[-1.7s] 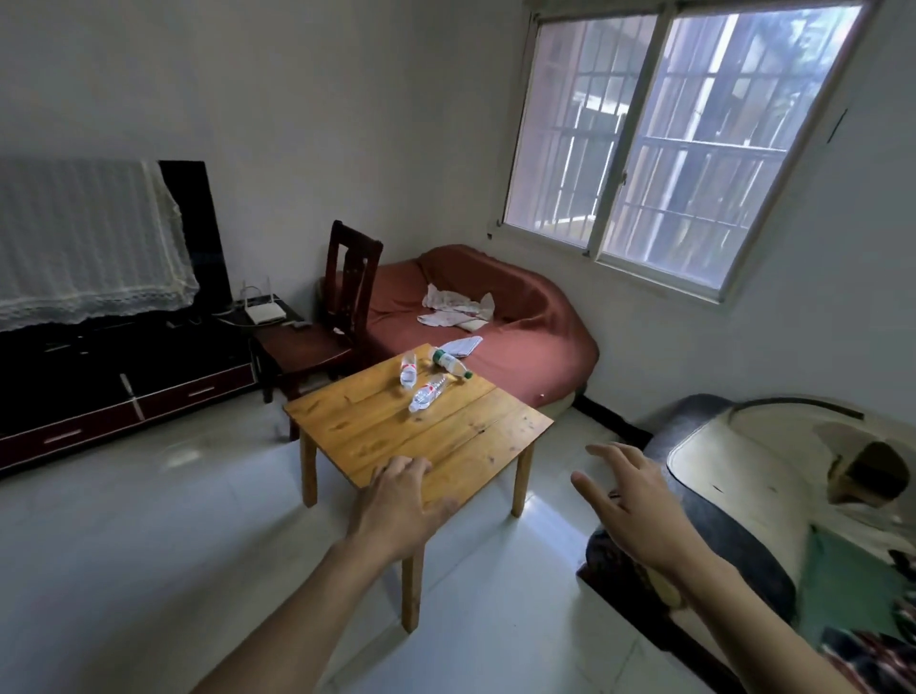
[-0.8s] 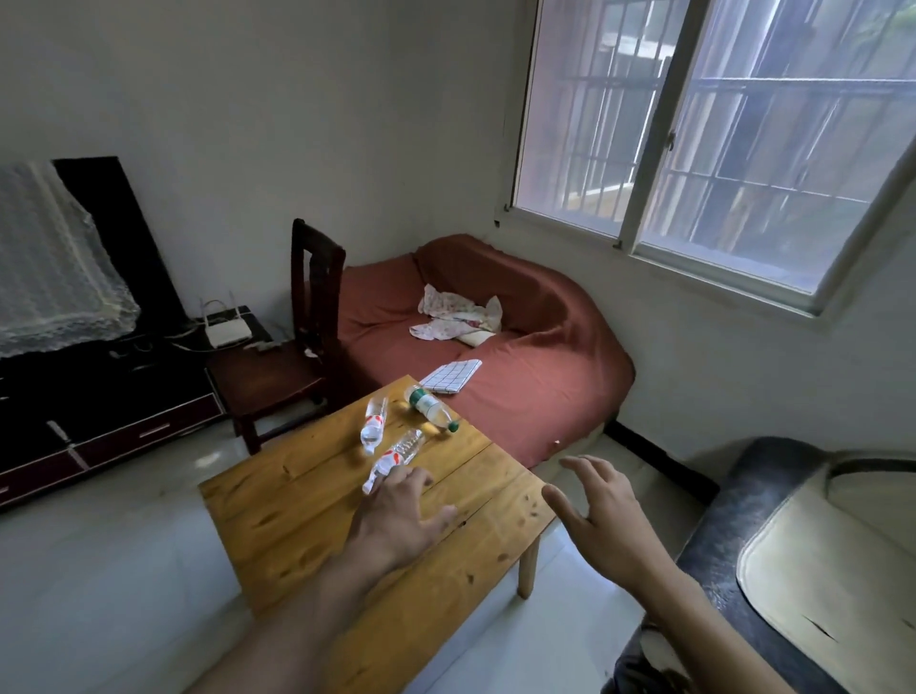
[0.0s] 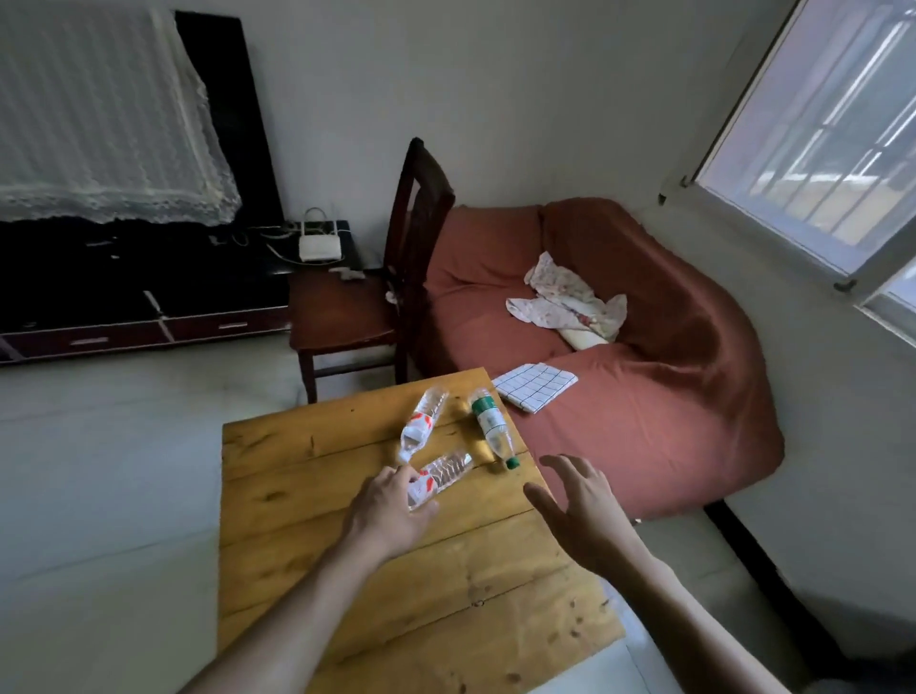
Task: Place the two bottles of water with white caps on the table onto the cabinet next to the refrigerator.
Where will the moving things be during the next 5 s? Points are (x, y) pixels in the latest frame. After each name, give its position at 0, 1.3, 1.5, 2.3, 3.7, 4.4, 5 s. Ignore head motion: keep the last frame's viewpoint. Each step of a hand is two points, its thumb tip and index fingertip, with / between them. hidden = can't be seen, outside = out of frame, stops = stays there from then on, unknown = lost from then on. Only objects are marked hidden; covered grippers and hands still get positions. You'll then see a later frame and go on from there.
white-capped water bottle with red label: (438, 477) (438, 477) (426, 485) (422, 467) (344, 530) (345, 533) (352, 519)
left hand: (440, 498)/(419, 475) (405, 511)/(393, 491) (391, 513)/(385, 495) (421, 466)/(417, 449) (367, 533)/(330, 515) (362, 537)/(333, 517) (364, 525)/(338, 500)
right hand: (528, 483)/(538, 454) (482, 487)/(482, 476) (479, 496)/(479, 483) (483, 482)/(485, 477) (449, 499)/(452, 486) (416, 480)/(407, 458) (415, 462)/(397, 451)

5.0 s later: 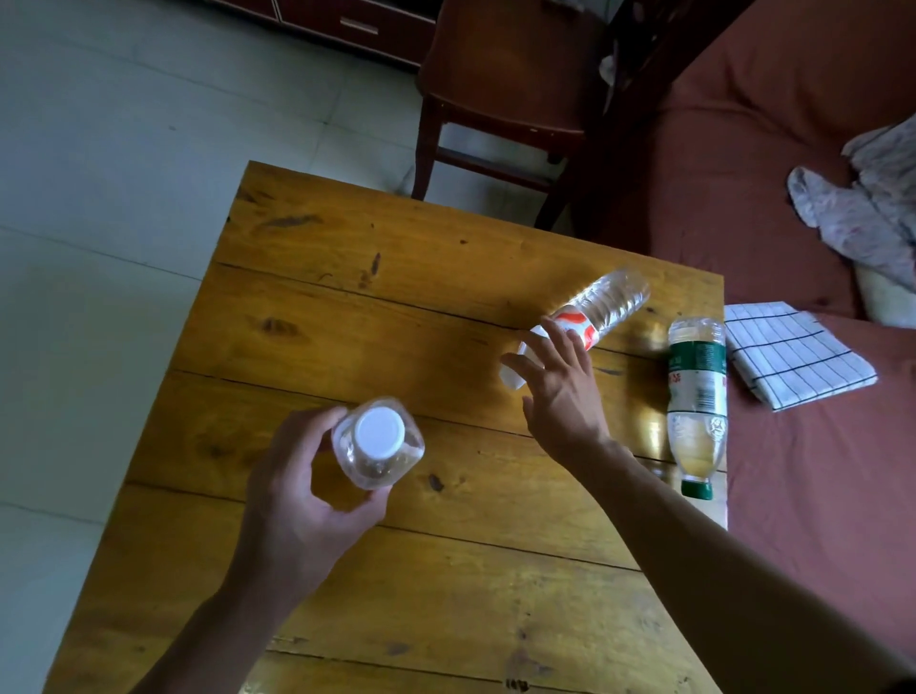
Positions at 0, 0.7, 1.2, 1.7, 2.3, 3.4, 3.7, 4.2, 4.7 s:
white-capped water bottle with red label: (379, 444) (376, 447) (390, 456) (393, 464) (394, 475) (438, 535) (511, 605) hidden hidden
white-capped water bottle with red label: (584, 321) (603, 332) (591, 386) (585, 383) (582, 451) (597, 545) (767, 623) hidden hidden
left hand: (388, 495)/(358, 423) (390, 497)/(357, 425) (403, 509)/(369, 436) (407, 511)/(381, 446) (407, 527)/(373, 459) (450, 591)/(410, 517) outside/(491, 593) unknown
right hand: (529, 394)/(508, 358) (543, 390)/(546, 359) (627, 373)/(650, 342) (590, 430)/(628, 360) (566, 488)/(593, 428) (573, 587)/(616, 519) outside/(836, 593) unknown

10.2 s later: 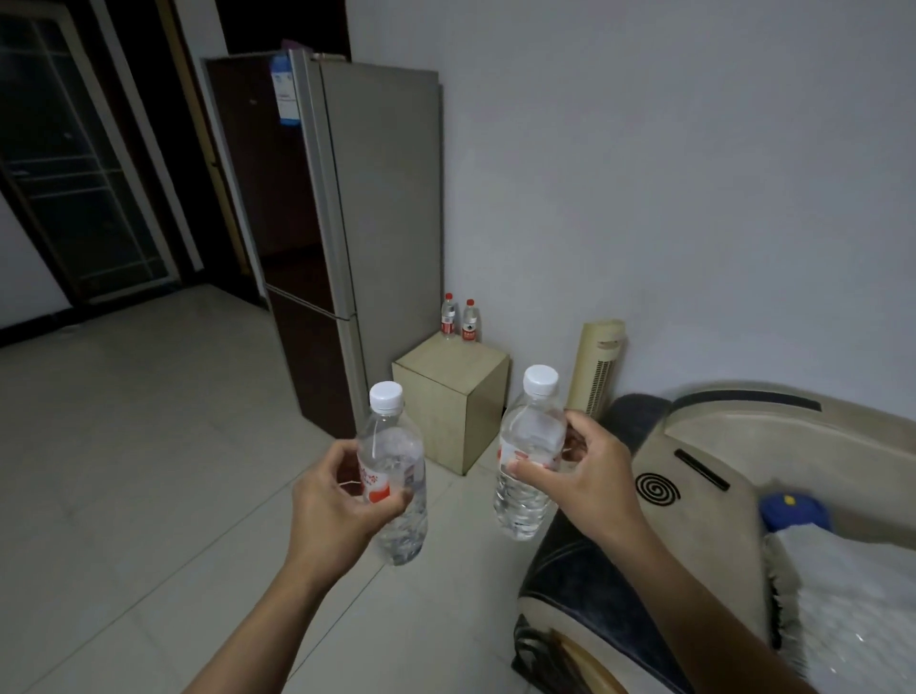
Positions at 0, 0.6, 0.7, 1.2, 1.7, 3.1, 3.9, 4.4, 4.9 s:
white-capped water bottle with red label: (392, 475) (349, 332) (355, 322) (412, 268) (425, 238) (452, 262) (460, 307) stops
white-capped water bottle with red label: (530, 455) (431, 327) (432, 318) (470, 272) (474, 248) (489, 270) (491, 312) stops
left hand: (408, 496)/(384, 461) (367, 364)/(352, 337) (371, 355)/(358, 329) (416, 299)/(407, 279) (436, 259)/(426, 254) (459, 285)/(448, 278) (465, 329)/(456, 318) stops
right hand: (510, 466)/(536, 424) (423, 331)/(446, 318) (425, 321)/(446, 312) (461, 279)/(478, 270) (468, 251)/(485, 246) (485, 277)/(495, 268) (485, 320)/(495, 312) stops

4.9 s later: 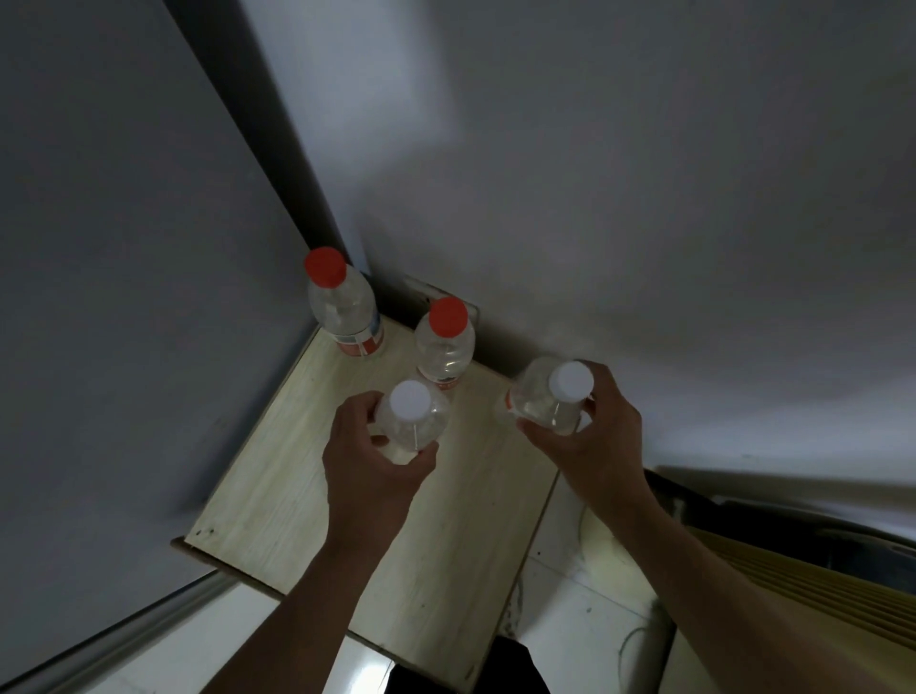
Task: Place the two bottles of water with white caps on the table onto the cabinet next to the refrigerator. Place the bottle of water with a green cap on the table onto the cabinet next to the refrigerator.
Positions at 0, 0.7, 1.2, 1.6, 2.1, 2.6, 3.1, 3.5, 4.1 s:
left hand: (440, 449)/(392, 401) (438, 466)/(367, 385) (448, 262)/(341, 223) unknown
right hand: (515, 422)/(560, 369) (520, 428)/(573, 342) (725, 293)/(734, 180) unknown

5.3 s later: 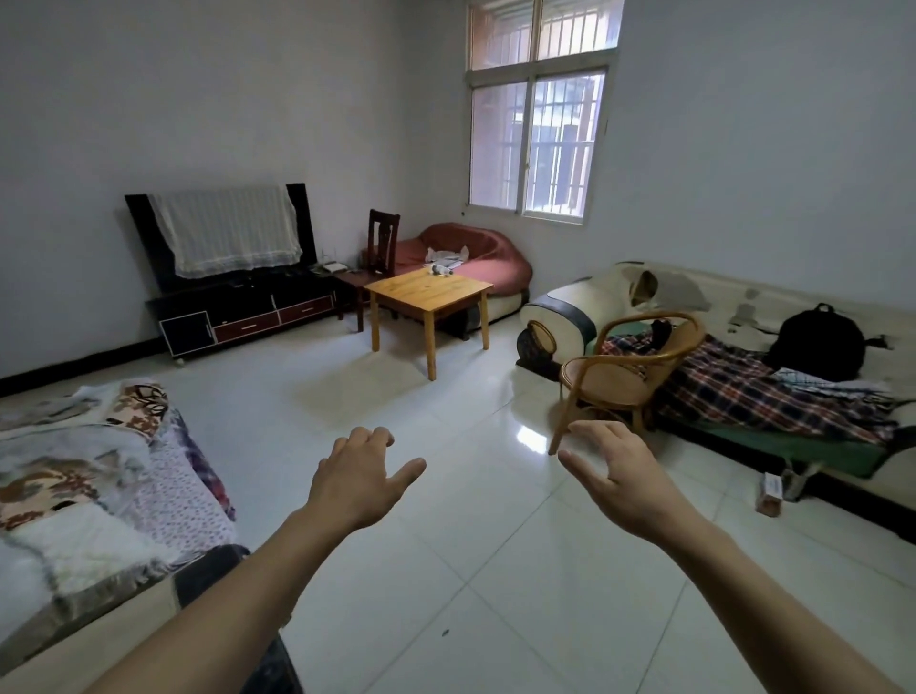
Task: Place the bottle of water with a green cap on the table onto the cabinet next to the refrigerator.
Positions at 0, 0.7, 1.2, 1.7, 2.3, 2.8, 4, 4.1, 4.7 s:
left hand: (420, 456)/(389, 438) (421, 354)/(405, 349) (449, 313)/(435, 308) (454, 277)/(444, 274) (446, 259)/(439, 258) (465, 239)/(458, 238) (472, 228)/(467, 226) (476, 226)/(471, 225) (477, 221)/(472, 221)
right hand: (561, 451)/(568, 423) (502, 344)/(514, 331) (513, 301)/(524, 293) (502, 262)/(510, 261) (481, 241)/(490, 242) (500, 230)/(504, 228) (496, 217)/(500, 218) stops

